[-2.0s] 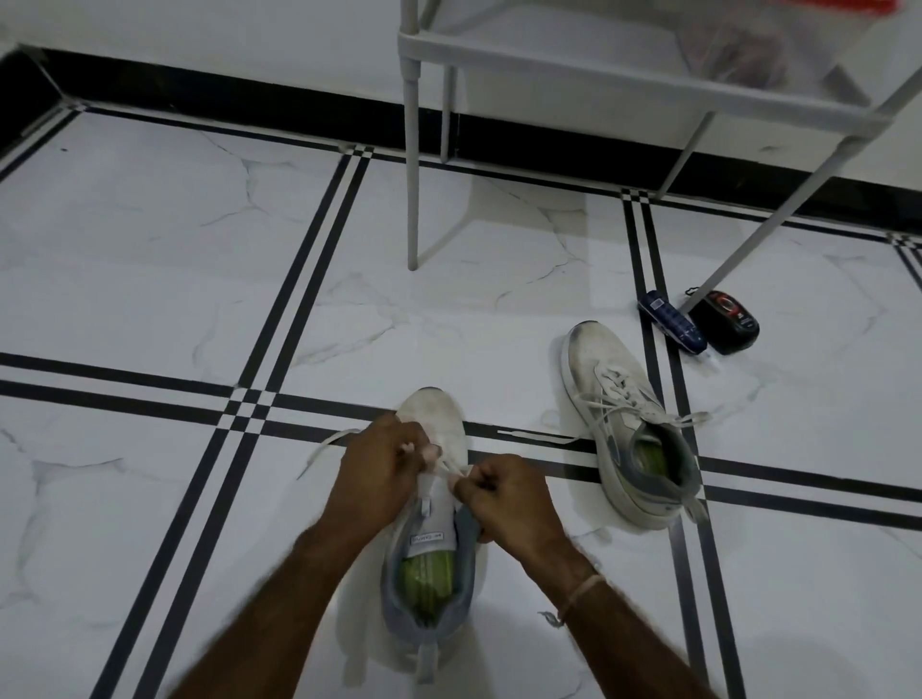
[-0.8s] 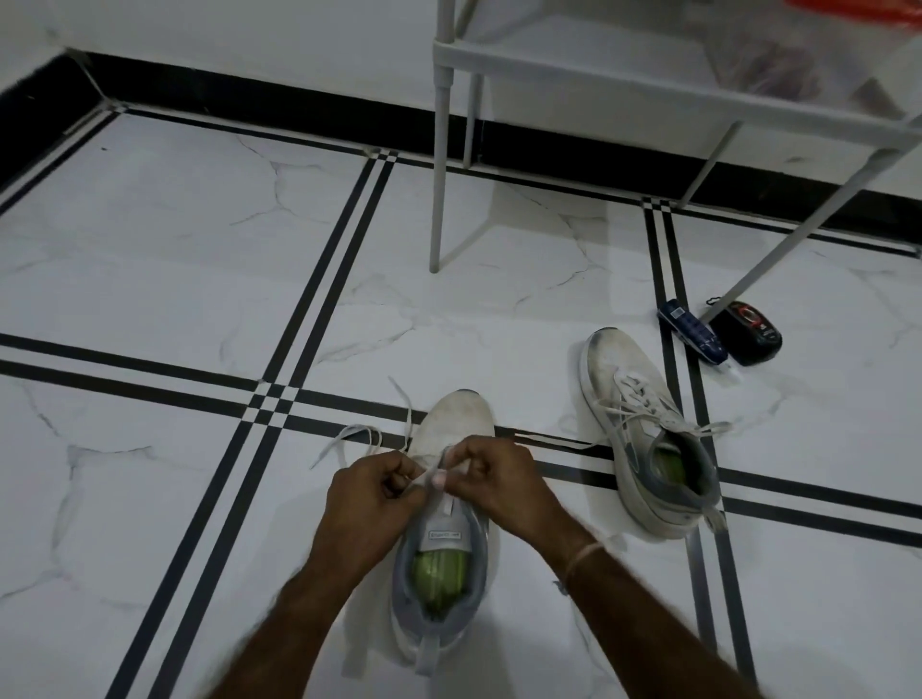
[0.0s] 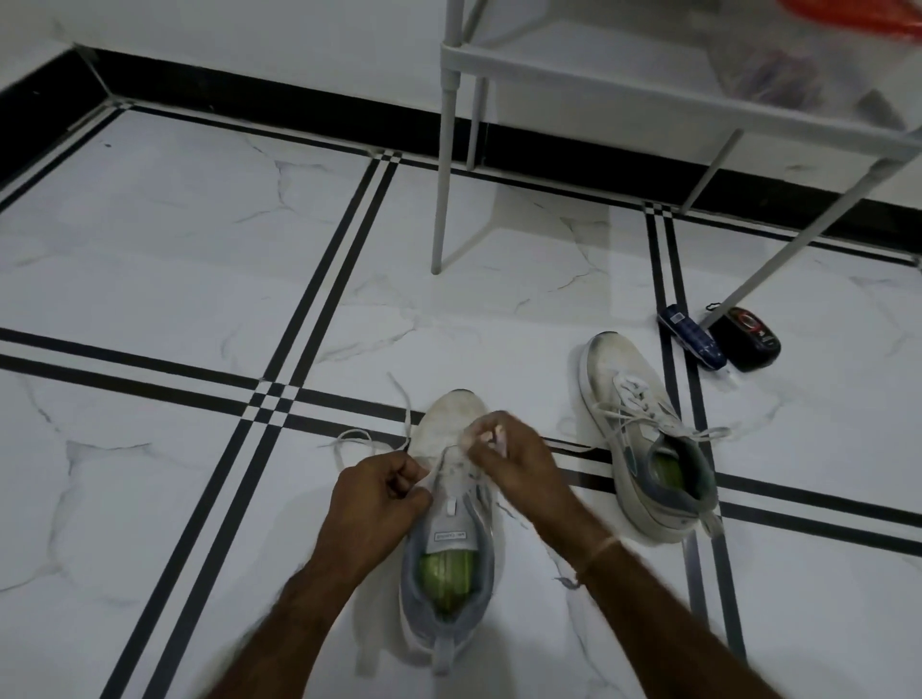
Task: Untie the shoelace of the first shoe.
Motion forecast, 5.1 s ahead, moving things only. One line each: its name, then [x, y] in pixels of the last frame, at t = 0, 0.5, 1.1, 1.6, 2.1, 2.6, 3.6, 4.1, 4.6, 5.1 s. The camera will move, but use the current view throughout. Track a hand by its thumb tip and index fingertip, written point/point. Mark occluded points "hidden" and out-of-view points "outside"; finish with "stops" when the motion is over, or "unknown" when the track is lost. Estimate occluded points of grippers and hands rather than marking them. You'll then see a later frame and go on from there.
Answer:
white sneaker with green insole: [449, 522] [452, 523] [456, 523] [452, 526] [438, 530] [431, 538] [438, 539] [438, 539] [443, 541] [447, 530]
white shoelace: [449, 458] [438, 471] [457, 458] [478, 460] [435, 468] [443, 464] [458, 459] [451, 459] [457, 476] [467, 441]
right hand: [471, 435]/[477, 446] [429, 484]/[439, 486] [486, 424]/[480, 450] [504, 450]/[515, 448] [442, 488]/[445, 472] [467, 425]/[469, 447] [501, 400]/[493, 426] [447, 457]/[464, 456] [438, 483]/[452, 476] [478, 402]/[476, 421]

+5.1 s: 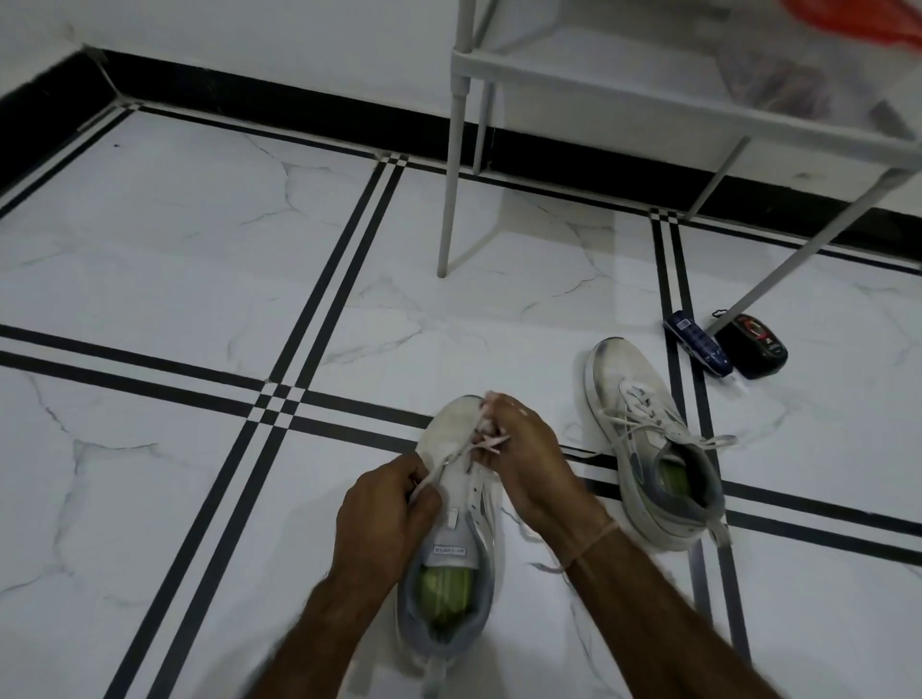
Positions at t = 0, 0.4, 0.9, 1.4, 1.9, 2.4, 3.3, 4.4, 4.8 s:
white sneaker with green insole: [451, 536] [447, 543] [455, 554] [451, 547] [454, 554] [455, 552] [455, 551] [467, 524] [467, 524]
white shoelace: [473, 447] [504, 469] [400, 447] [496, 472] [474, 471] [489, 463] [495, 476] [540, 436] [551, 428]
left hand: [437, 484]/[425, 496] [434, 493]/[419, 503] [478, 501]/[453, 509] [465, 505]/[442, 507] [470, 507]/[447, 514] [469, 506]/[447, 512] [469, 506]/[449, 511] [500, 434]/[511, 464] [551, 377]/[528, 420]
right hand: [484, 407]/[481, 426] [486, 418]/[517, 450] [477, 495]/[490, 492] [525, 415]/[525, 440] [464, 485]/[477, 466] [472, 473]/[492, 474] [474, 473]/[483, 483] [588, 362]/[558, 352] [547, 390]/[527, 418]

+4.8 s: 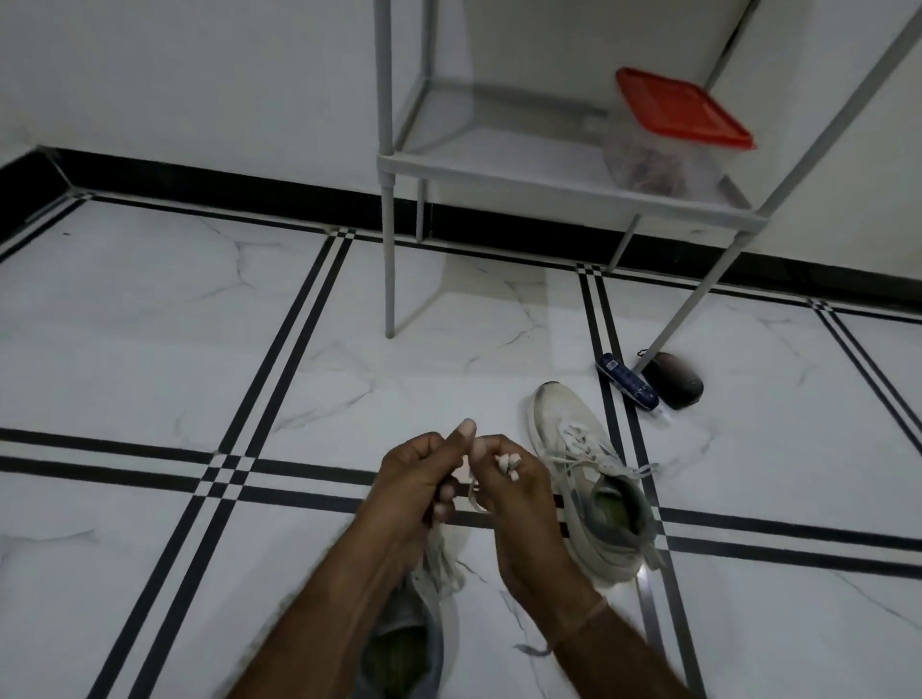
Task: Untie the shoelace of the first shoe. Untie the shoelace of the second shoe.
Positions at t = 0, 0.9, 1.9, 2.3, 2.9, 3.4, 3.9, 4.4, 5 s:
white sneaker with green insole: [412, 605] [412, 605] [412, 605] [412, 605] [412, 605] [427, 600] [417, 499] [426, 479] [426, 479]
white sneaker with green insole: [594, 480] [594, 480] [594, 480] [594, 480] [594, 480] [594, 480] [594, 480] [585, 470] [546, 530]
white shoelace: [483, 473] [559, 493] [607, 494] [710, 571] [720, 550] [723, 557] stops
white shoelace: [588, 453] [588, 453] [588, 453] [588, 453] [588, 453] [588, 453] [588, 453] [588, 453] [547, 503]
left hand: [474, 425]/[457, 467] [551, 454]/[535, 472] [614, 489]/[621, 511] [744, 594]/[759, 614] [742, 582]/[746, 553] [463, 539]/[414, 505] [415, 472]/[387, 474] [597, 483]/[564, 460] [532, 515]/[536, 526]
right hand: [472, 438]/[460, 466] [551, 478]/[541, 479] [651, 460]/[614, 477] [755, 505]/[718, 535] [728, 543]/[756, 540] [467, 584]/[481, 527] [422, 516]/[435, 474] [601, 493]/[619, 468] [557, 527]/[556, 504]

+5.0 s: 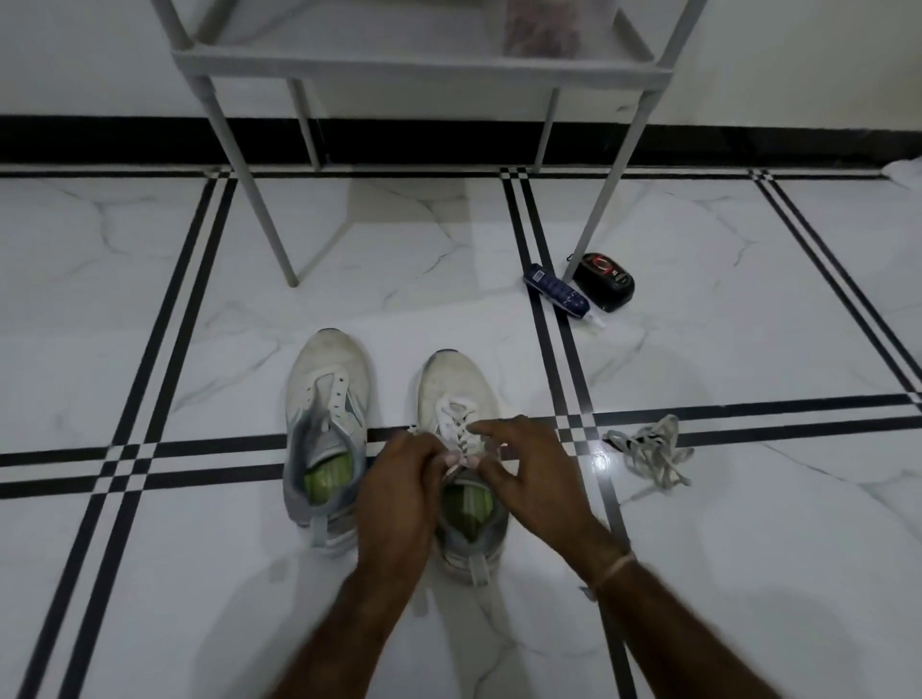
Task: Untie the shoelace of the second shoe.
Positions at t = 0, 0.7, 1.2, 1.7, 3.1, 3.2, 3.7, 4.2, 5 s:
white sneaker with green insole: [462, 461] [464, 463] [468, 467] [469, 477] [480, 491] stops
white shoelace: [460, 435] [462, 439] [469, 440] [471, 452] [491, 461] [486, 464] [464, 458] [476, 452] [474, 444]
left hand: [444, 450]/[448, 460] [458, 471]/[448, 456] [452, 447]/[455, 456] [486, 485]/[474, 475] [489, 479]/[485, 481] [467, 460]/[470, 473] [442, 427]/[451, 441] [471, 500]/[466, 477] [437, 434]/[443, 432]
right hand: [470, 457]/[470, 434] [475, 460]/[484, 457] [476, 435]/[479, 449] [473, 438]/[471, 450] [485, 411]/[492, 429] [495, 385]/[492, 390] [472, 498]/[477, 473] [495, 410]/[499, 423] [486, 488]/[495, 474]

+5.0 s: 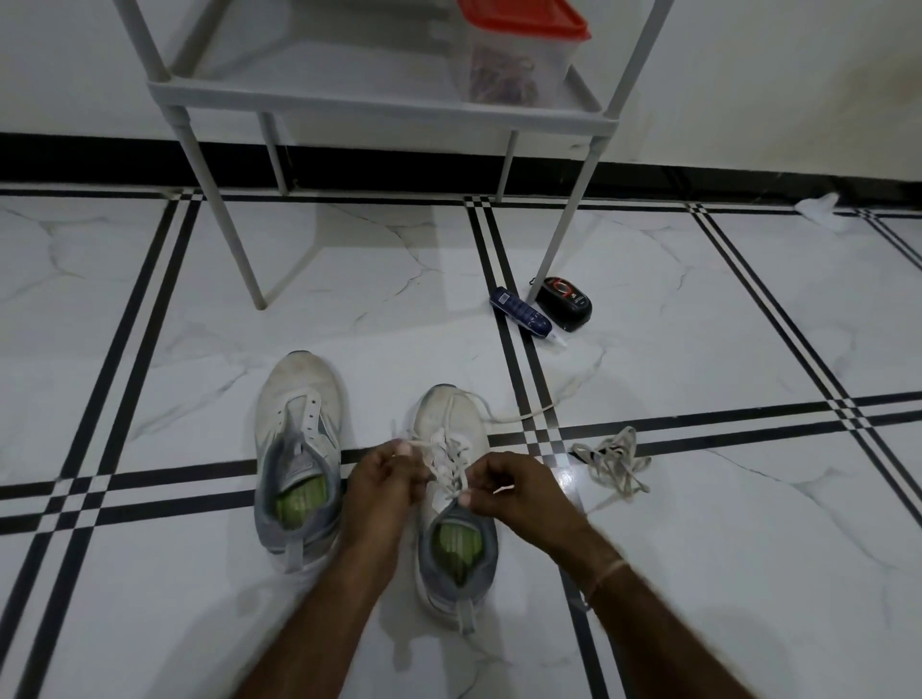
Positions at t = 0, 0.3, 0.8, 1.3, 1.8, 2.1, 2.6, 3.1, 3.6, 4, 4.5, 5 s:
white shoelace: [447, 461] [445, 465] [454, 469] [465, 473] [469, 469] [453, 462] [455, 450] [454, 451] [450, 444] [452, 456] stops
left hand: [411, 452]/[417, 450] [450, 525]/[438, 491] [440, 514]/[440, 487] [345, 410]/[361, 414] [474, 518]/[453, 479] [435, 507]/[425, 482] [458, 483]/[461, 471] [451, 457]/[455, 467] [459, 481]/[462, 478] [455, 454]/[452, 456] [467, 484]/[455, 495] [457, 462]/[455, 482]
right hand: [461, 503]/[468, 489] [450, 492]/[461, 493] [468, 482]/[475, 485] [579, 420]/[578, 422] [488, 491]/[507, 485] [477, 514]/[501, 480] [467, 494]/[485, 498] [478, 494]/[490, 505] [477, 494]/[487, 504] [479, 495]/[489, 508] [481, 499]/[491, 515] [483, 502]/[494, 518]

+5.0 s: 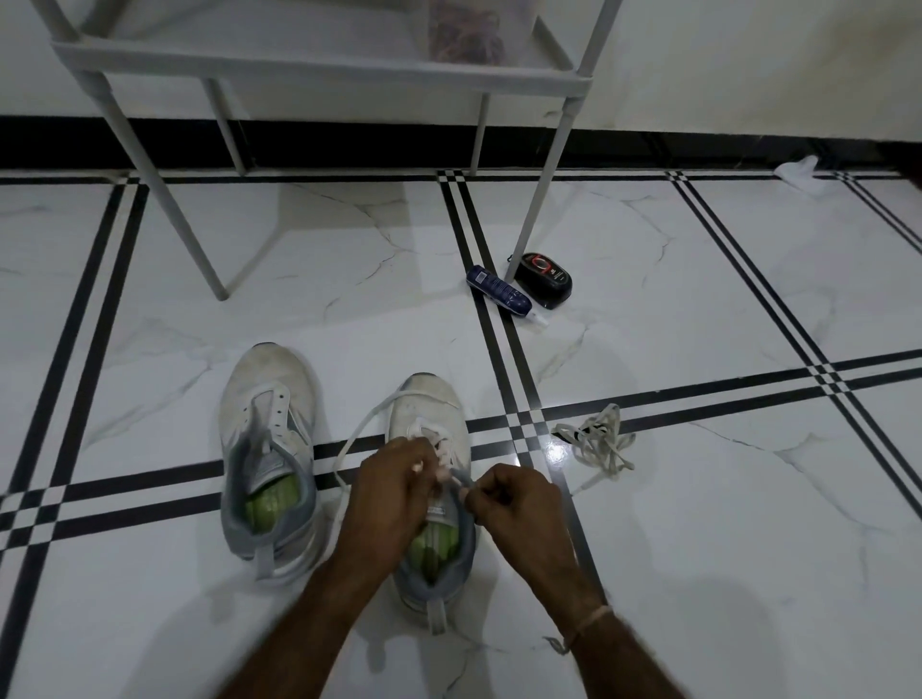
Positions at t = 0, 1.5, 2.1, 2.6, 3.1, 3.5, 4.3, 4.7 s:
white sneaker with green insole: [432, 497] [442, 503] [452, 513] [437, 498] stops
white shoelace: [435, 453] [446, 470] [448, 489] [439, 472] [453, 457] [445, 449] [436, 460] [436, 456]
left hand: [436, 453]/[434, 473] [415, 493]/[424, 478] [424, 499]/[430, 493] [408, 486]/[414, 479] [407, 487]/[422, 453] [445, 460]/[444, 441] [418, 430]/[422, 446] [442, 477]/[435, 470]
right hand: [464, 492]/[476, 507] [489, 433]/[477, 461] [442, 496]/[451, 492] [421, 489]/[440, 488] [538, 389]/[538, 409] [443, 490]/[472, 452] [458, 476]/[467, 495] [463, 476]/[470, 496]

